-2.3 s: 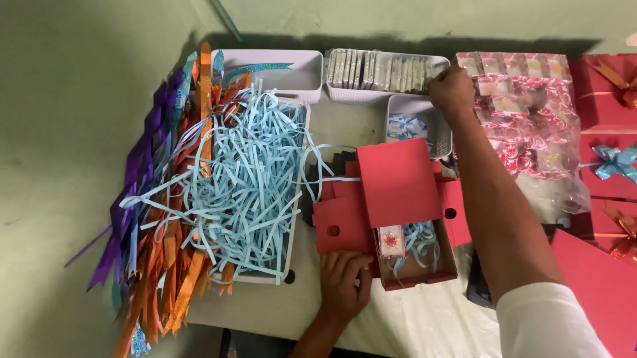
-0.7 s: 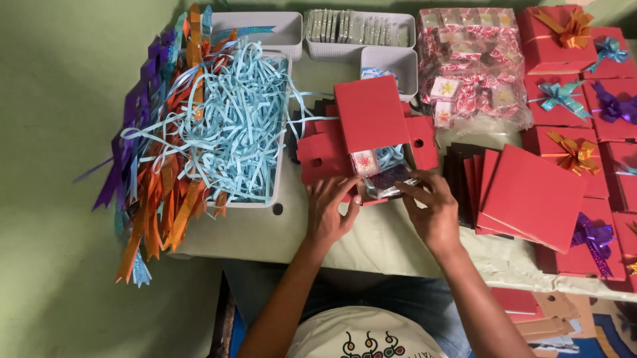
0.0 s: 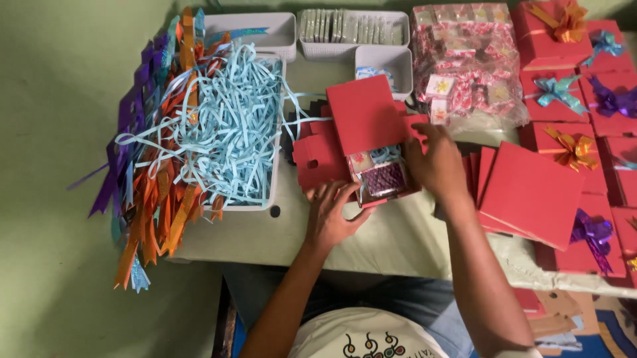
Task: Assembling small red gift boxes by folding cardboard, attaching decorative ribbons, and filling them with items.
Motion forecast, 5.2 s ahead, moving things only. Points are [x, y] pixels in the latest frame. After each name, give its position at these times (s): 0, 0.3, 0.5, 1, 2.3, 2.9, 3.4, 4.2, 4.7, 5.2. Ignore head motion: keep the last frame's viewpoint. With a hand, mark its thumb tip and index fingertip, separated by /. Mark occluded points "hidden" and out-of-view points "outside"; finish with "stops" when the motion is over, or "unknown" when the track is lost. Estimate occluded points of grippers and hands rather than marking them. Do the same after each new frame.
red cardboard gift box: [371, 139] [351, 136] [347, 133] [350, 135] [347, 138] [367, 155] [356, 215] [351, 225] [361, 183] [358, 165]
small blue and white sachet: hidden hidden hidden [377, 79] [361, 178] [361, 178] [361, 178] hidden hidden hidden
left hand: [372, 209]/[360, 184] [349, 205]/[343, 193] [341, 200]/[335, 188] [336, 193]/[327, 179] [335, 194]/[325, 179] [339, 211]/[333, 195] [270, 191]/[264, 173] [327, 208]/[322, 176] [331, 178]/[300, 153] [315, 211]/[308, 184]
right hand: [412, 140]/[415, 128] [409, 85]/[399, 74] [392, 83]/[387, 78] [382, 91]/[384, 77] [380, 182]/[382, 163] [419, 199]/[417, 188] [433, 217]/[423, 205] [394, 191]/[371, 179] [390, 202]/[401, 191] [376, 202]/[396, 190]

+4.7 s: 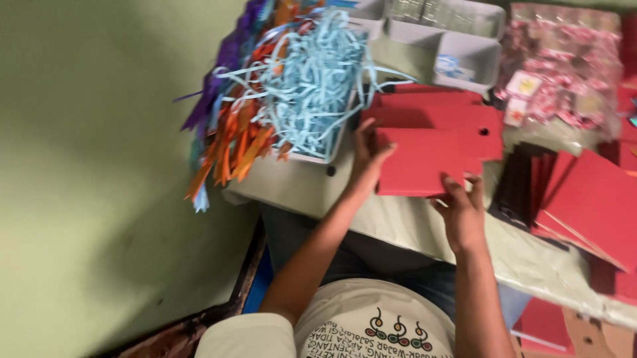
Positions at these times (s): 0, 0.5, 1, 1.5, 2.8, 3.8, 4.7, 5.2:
red cardboard gift box: [419, 161] [423, 141] stops
orange pull-bow ribbon: hidden hidden hidden [228, 110] [411, 145] [412, 155] [412, 156] [425, 147]
left hand: [396, 145]/[371, 117] [377, 169]/[376, 144] [255, 137]/[228, 127] [212, 107]/[211, 116] [414, 164]/[429, 159] [418, 194]/[433, 179] [431, 195]/[449, 197] [446, 148]/[449, 159]
right hand: [450, 179]/[462, 173] [437, 175]/[459, 169] [451, 187]/[454, 189] [454, 188]/[455, 185] [413, 207]/[421, 197] [418, 203]/[426, 202] [418, 209]/[412, 210] [413, 222]/[405, 229]

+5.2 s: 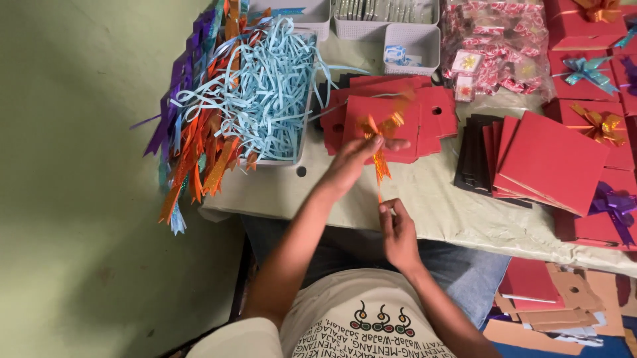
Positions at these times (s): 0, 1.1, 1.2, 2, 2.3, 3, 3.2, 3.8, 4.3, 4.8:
orange pull-bow ribbon: [380, 132] [375, 91] [383, 115] [367, 150] [363, 146] [360, 141] [361, 139] [370, 139] [385, 130] [389, 124]
left hand: [394, 129]/[403, 139] [379, 107]/[375, 108] [389, 124]/[390, 122] [386, 149]/[396, 151] [374, 139]/[388, 151] [378, 142]/[384, 144] [372, 137]/[383, 153] [375, 150]/[368, 157] [367, 121]/[388, 99] [367, 107]/[385, 97]
right hand: [386, 206]/[380, 214] [357, 206]/[367, 197] [360, 194]/[375, 174] [380, 185]/[371, 195] [375, 193]/[368, 206] [391, 187]/[382, 190] [395, 184]/[385, 188] [411, 185]/[400, 188] [414, 183]/[405, 187] [423, 174]/[414, 176]

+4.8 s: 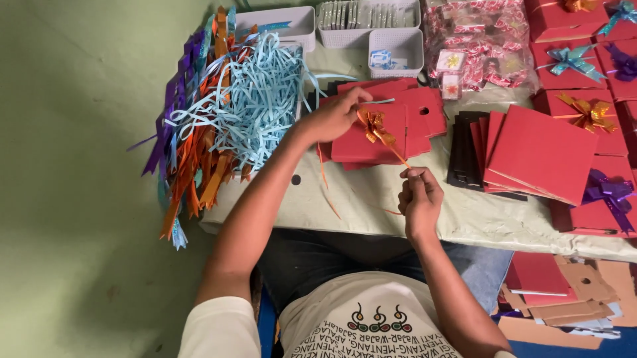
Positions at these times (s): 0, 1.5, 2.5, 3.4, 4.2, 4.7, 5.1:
red cardboard gift box: [369, 132] [369, 132] [376, 151] [387, 173] [387, 175] [381, 176] [385, 163]
orange pull-bow ribbon: [375, 127] [369, 129] [375, 144] [389, 166] [390, 163] [388, 164] [387, 146]
left hand: [353, 113]/[370, 102] [362, 103]/[369, 95] [354, 124]/[352, 130] [352, 166]/[352, 169] [348, 171]/[353, 179] [344, 168]/[360, 172] [385, 161]/[392, 168]
right hand: [413, 175]/[405, 177] [381, 182]/[373, 184] [397, 175]/[395, 176] [417, 179]/[413, 179] [420, 185]/[408, 186] [409, 188]/[404, 171] [407, 187]/[406, 186]

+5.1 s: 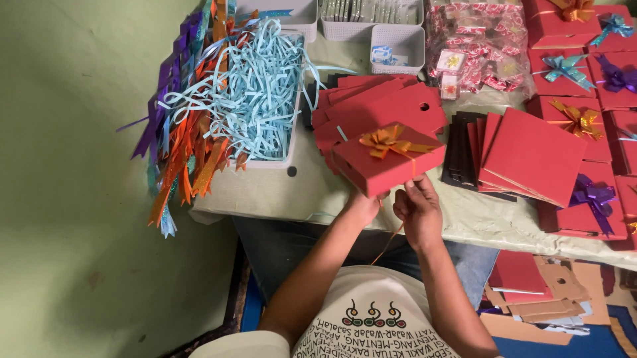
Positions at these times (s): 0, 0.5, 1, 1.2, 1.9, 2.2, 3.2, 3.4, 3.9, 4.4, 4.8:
red cardboard gift box: [388, 158] [401, 156] [399, 154] [398, 151] [403, 144] [398, 144] [390, 147] stops
orange pull-bow ribbon: [388, 142] [395, 138] [394, 138] [395, 135] [403, 143] [394, 146] [396, 142] [397, 145] stops
left hand: [385, 156]/[392, 164] [392, 177]/[393, 179] [406, 167]/[398, 178] [400, 166]/[396, 179] [415, 145]/[409, 164] [401, 132]/[396, 148] [399, 135]/[389, 151] [404, 138]/[394, 153] [406, 142]/[396, 153] [392, 137]/[382, 149] [393, 143]/[393, 139]
right hand: [407, 183]/[406, 183] [401, 171]/[397, 178] [394, 170]/[395, 181] [395, 174]/[396, 184] [410, 171]/[409, 171] [405, 166]/[403, 166] [400, 144]/[403, 128] [392, 156]/[402, 144] [398, 158]/[401, 150] [404, 157]/[399, 154] [405, 154]/[402, 154]

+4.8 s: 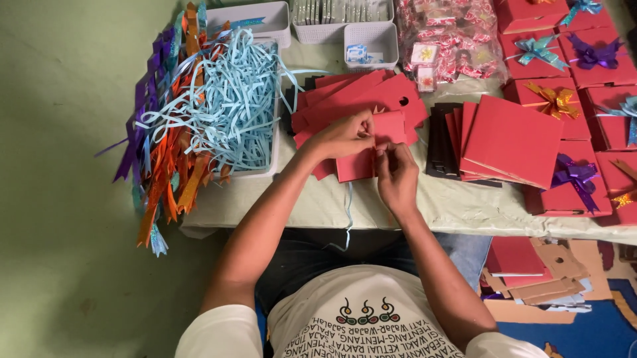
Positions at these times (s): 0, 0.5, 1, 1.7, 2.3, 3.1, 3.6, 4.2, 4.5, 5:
left hand: [370, 141]/[370, 137] [370, 138]/[386, 146] [368, 142]/[373, 141] [372, 144]/[369, 140] [374, 145]/[371, 140] [378, 142]/[375, 136] [378, 145]/[373, 139] [379, 144]/[373, 139] [379, 147]/[374, 144] [383, 148]/[377, 143]
right hand: [383, 150]/[381, 151] [378, 153]/[376, 153] [381, 155]/[379, 152] [374, 156]/[371, 154] [371, 146]/[383, 144] [368, 159]/[383, 139] [382, 161]/[383, 146] [374, 152]/[374, 153] [373, 152]/[383, 149] [378, 151]/[379, 149]

